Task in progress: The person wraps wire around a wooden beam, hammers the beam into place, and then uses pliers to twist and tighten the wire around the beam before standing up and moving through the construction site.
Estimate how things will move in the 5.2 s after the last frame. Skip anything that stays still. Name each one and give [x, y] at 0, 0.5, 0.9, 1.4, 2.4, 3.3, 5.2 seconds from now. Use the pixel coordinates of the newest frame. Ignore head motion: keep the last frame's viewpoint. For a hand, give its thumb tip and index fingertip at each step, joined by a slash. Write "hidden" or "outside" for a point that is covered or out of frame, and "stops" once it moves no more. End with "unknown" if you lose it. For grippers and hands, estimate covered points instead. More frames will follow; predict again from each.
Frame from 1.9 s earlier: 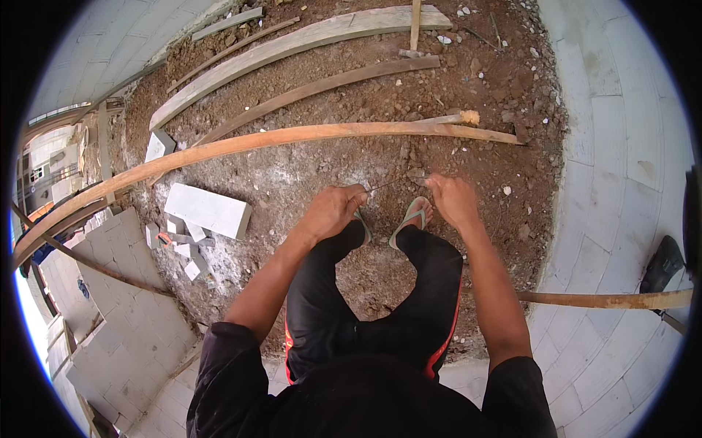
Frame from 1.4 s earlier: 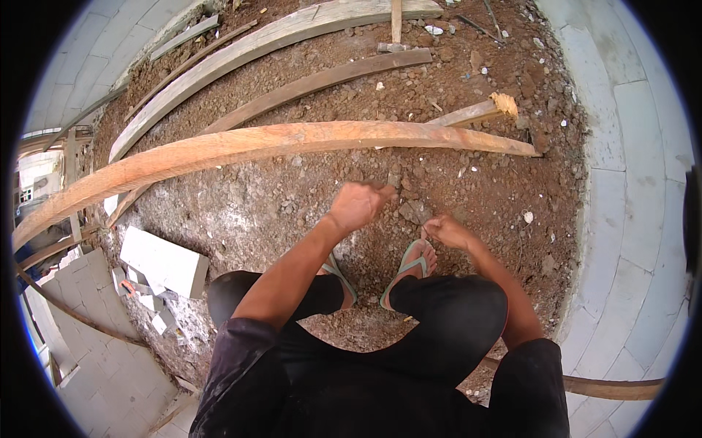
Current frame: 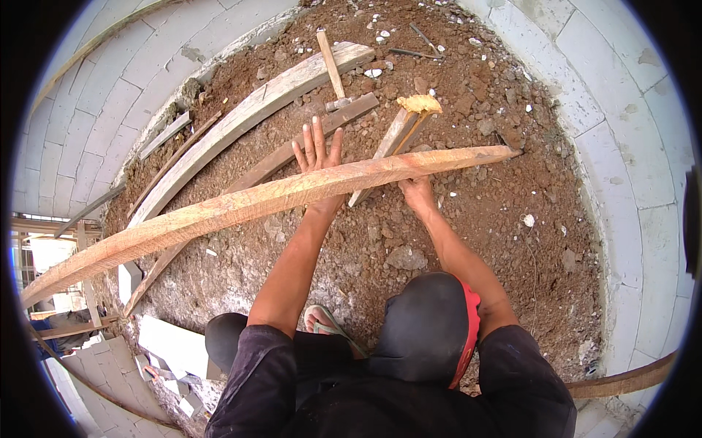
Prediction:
thin dark tie wire: hidden hidden hidden [391, 203] [380, 209] [360, 214] [372, 167]
left hand: [346, 156]/[339, 129] [369, 157]/[373, 155] [351, 196]/[353, 198] [347, 193]/[360, 189] [359, 213]/[360, 217] [357, 204]/[361, 197] [371, 178]/[372, 186]
right hand: [398, 173]/[397, 161] [392, 168]/[391, 164] [420, 195]/[417, 191] [415, 217]/[412, 202] [396, 214]/[397, 195] [393, 234]/[396, 211] [390, 150]/[400, 156]

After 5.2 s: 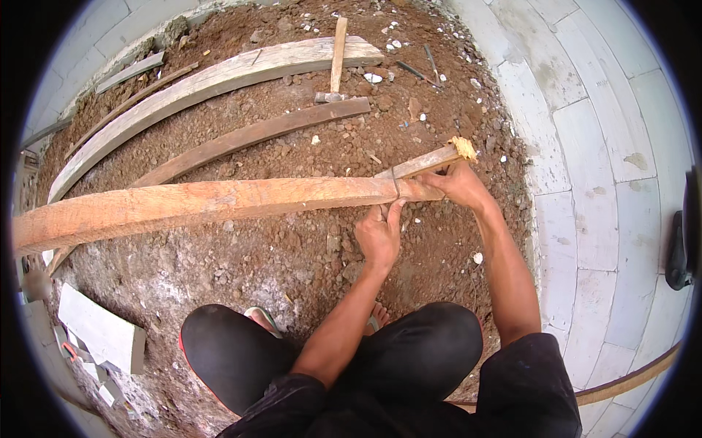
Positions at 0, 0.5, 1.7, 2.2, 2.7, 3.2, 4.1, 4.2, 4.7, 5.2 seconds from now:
thin dark tie wire: [396, 188] [402, 200] [404, 200] [407, 200] [405, 194] [404, 192] [410, 195] [406, 195] [412, 198] [410, 192]
left hand: [396, 202]/[390, 209] [412, 226]/[424, 225] [414, 232]/[417, 231] [427, 233]/[430, 241] [417, 222]/[403, 239] [415, 220]/[412, 223] [429, 232]/[423, 236] [413, 228]/[409, 228] [428, 224]/[423, 239] [431, 237]/[416, 229]
right hand: [422, 177]/[428, 186] [427, 300]/[418, 313] [429, 248]/[430, 238] [427, 258]/[428, 248] [452, 219]/[448, 210] [452, 213]/[450, 212] [459, 223]/[448, 222] [464, 225]/[455, 222] [451, 224]/[442, 226] [457, 218]/[440, 216]

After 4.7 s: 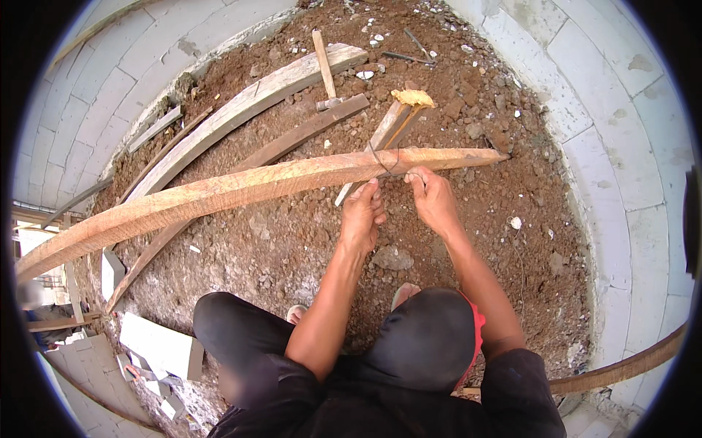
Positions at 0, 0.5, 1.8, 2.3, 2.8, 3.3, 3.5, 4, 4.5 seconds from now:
thin dark tie wire: [386, 169] [384, 164] [373, 156] stops
hammer with wooden handle: [325, 71] [325, 71] [325, 71] [325, 71] [325, 71] [325, 71] [325, 71] [342, 70] [463, 98]
long-handled metal pliers: [415, 51] [415, 51] [415, 51] [415, 51] [415, 51] [419, 59] [431, 86] [436, 80] [436, 80]
left hand: [376, 180]/[374, 195] [388, 193]/[381, 191] [322, 181]/[314, 154] [359, 153]/[346, 133] [395, 114]/[381, 103] [393, 119]/[375, 105] [387, 132]/[369, 113] [387, 134]/[370, 114] [389, 145]/[370, 139]
right hand: [411, 177]/[406, 182] [414, 169]/[402, 174] [150, 329]/[161, 298] [454, 84]/[450, 87] [409, 47]/[413, 39] [400, 58]/[414, 57] [417, 73]/[427, 73] [336, 65]/[331, 60] [468, 89]/[470, 96]

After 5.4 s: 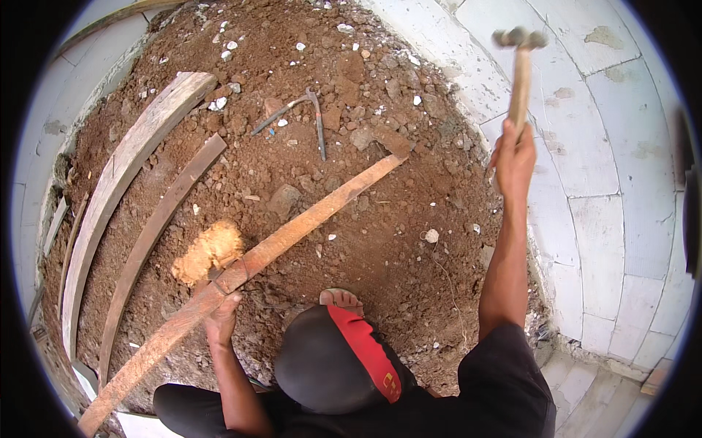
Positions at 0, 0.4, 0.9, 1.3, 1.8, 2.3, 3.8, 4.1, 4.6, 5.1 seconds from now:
hammer with wooden handle: [519, 93] [455, 141] [515, 70] [604, 17] [479, 61] [466, 130] [514, 123] [620, 60] hidden [505, 85]
left hand: [237, 295]/[211, 275] [239, 291]/[206, 266] [238, 291]/[221, 278] [239, 290]/[222, 277] [235, 288]/[217, 274] [244, 291]/[218, 273] [238, 309]/[211, 270] [233, 298]/[206, 269] [239, 293]/[216, 262] [237, 299]/[206, 266]
right hand: [507, 123]/[504, 130] [455, 157]/[458, 166] [496, 79]/[501, 89] [572, 15]/[569, 20] [476, 105]/[479, 111] [466, 149]/[473, 149] [507, 176]/[504, 181] [544, 77]/[539, 80] [631, 52]/[612, 61] [509, 131]/[511, 137]

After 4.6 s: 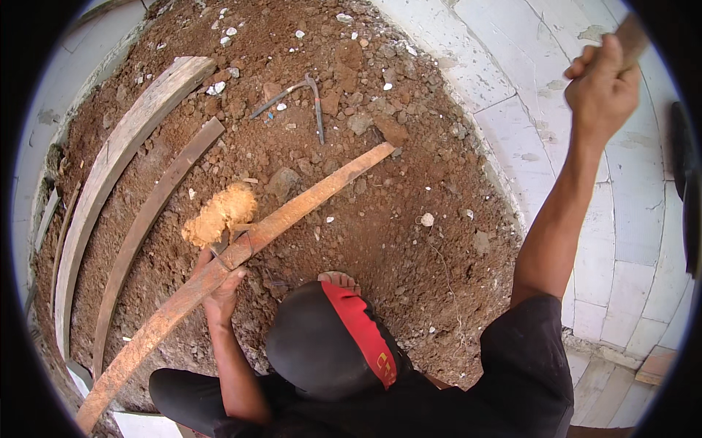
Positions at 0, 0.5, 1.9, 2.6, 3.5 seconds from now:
hammer with wooden handle: [629, 38] [520, 75] hidden [433, 39] [421, 110]
left hand: [245, 268]/[218, 239] [243, 273]/[207, 244] [241, 263]/[224, 253] [253, 261]/[233, 253] [233, 282]/[208, 263]
right hand: [609, 37]/[593, 45] [501, 110]/[503, 117] [578, 33]/[567, 36] [443, 70]/[452, 73] [427, 148]/[436, 153]

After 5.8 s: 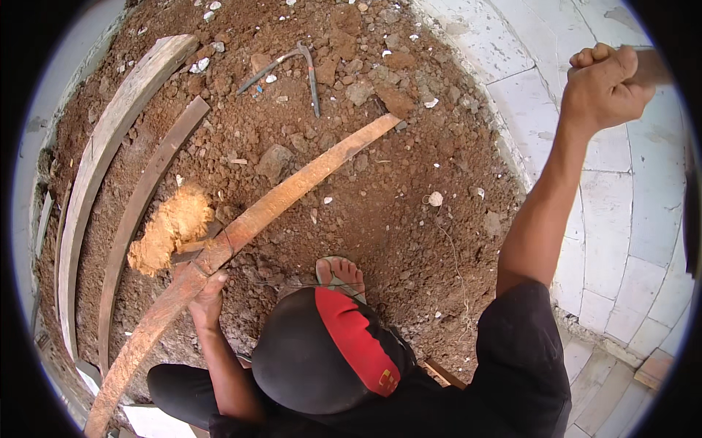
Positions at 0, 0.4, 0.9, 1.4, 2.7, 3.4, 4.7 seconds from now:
hammer with wooden handle: [649, 68] [469, 165] [458, 147] [458, 147] [651, 73] [659, 100] hidden
flat brown stone: [395, 101] [395, 101] [387, 86] [433, 86] hidden hidden hidden
left hand: [222, 270]/[196, 254] [215, 294]/[186, 250] [222, 282]/[191, 261] [220, 276]/[189, 252] [221, 276]/[197, 249] [225, 278]/[198, 249] [224, 271]/[199, 252]
right hand: [563, 64]/[553, 77] [456, 180]/[473, 180] [390, 105]/[404, 85] [443, 133]/[460, 128] [601, 61]/[574, 59] [564, 78]/[564, 71] unknown

